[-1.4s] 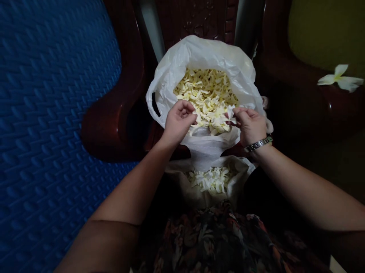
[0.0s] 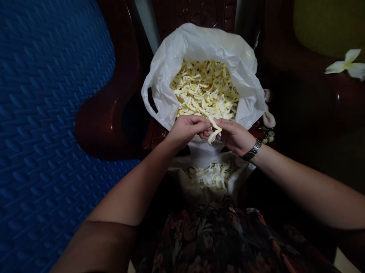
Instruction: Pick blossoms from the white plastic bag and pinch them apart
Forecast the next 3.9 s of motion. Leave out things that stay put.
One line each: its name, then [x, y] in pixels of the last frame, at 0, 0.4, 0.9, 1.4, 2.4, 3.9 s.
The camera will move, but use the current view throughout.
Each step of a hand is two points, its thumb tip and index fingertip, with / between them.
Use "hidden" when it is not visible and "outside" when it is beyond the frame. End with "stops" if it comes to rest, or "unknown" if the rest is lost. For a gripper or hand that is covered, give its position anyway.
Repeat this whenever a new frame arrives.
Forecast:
pale yellow-white blossom: [215, 130] [216, 131] [216, 130] [215, 129] [214, 129] [210, 137]
left hand: [211, 126]/[212, 128] [211, 125]/[212, 128] [212, 125]/[212, 128] [212, 125]/[212, 127] [210, 125]/[210, 126] [192, 112]/[187, 114]
right hand: [213, 120]/[211, 127] [213, 119]/[211, 128] [214, 120]/[215, 127] [216, 119]/[218, 125] [215, 120]/[216, 126] [208, 134]/[212, 137]

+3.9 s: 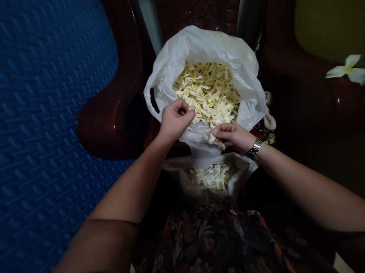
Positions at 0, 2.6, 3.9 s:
left hand: [194, 113]/[190, 115] [176, 209]/[176, 211] unknown
right hand: [210, 135]/[214, 138] [231, 165]/[230, 163] [227, 150]/[226, 150]

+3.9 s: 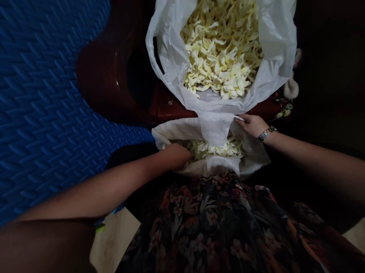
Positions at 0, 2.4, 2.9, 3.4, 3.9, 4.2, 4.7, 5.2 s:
pale yellow-white blossom: hidden hidden hidden hidden [205, 117] [214, 95] [227, 86] [224, 98]

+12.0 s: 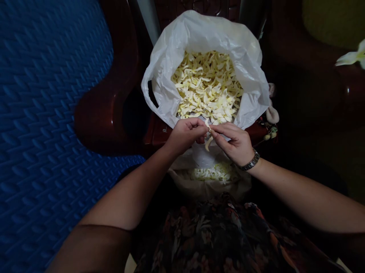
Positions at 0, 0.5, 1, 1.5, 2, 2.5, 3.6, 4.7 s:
pale yellow-white blossom: [209, 135] [209, 135] [209, 135] [207, 135] [206, 135] [210, 136] [212, 138] [215, 139]
left hand: [208, 130]/[205, 133] [209, 131]/[206, 133] [209, 132]/[206, 133] [208, 132]/[205, 135] [205, 132]/[201, 134] [209, 131]/[202, 140] [214, 134]/[211, 139] [212, 137]/[212, 140]
right hand: [213, 134]/[205, 130] [213, 134]/[205, 130] [213, 134]/[205, 130] [211, 137]/[202, 132] [209, 138]/[203, 130] [211, 128]/[210, 128] [213, 131]/[211, 129] [213, 131]/[213, 130]

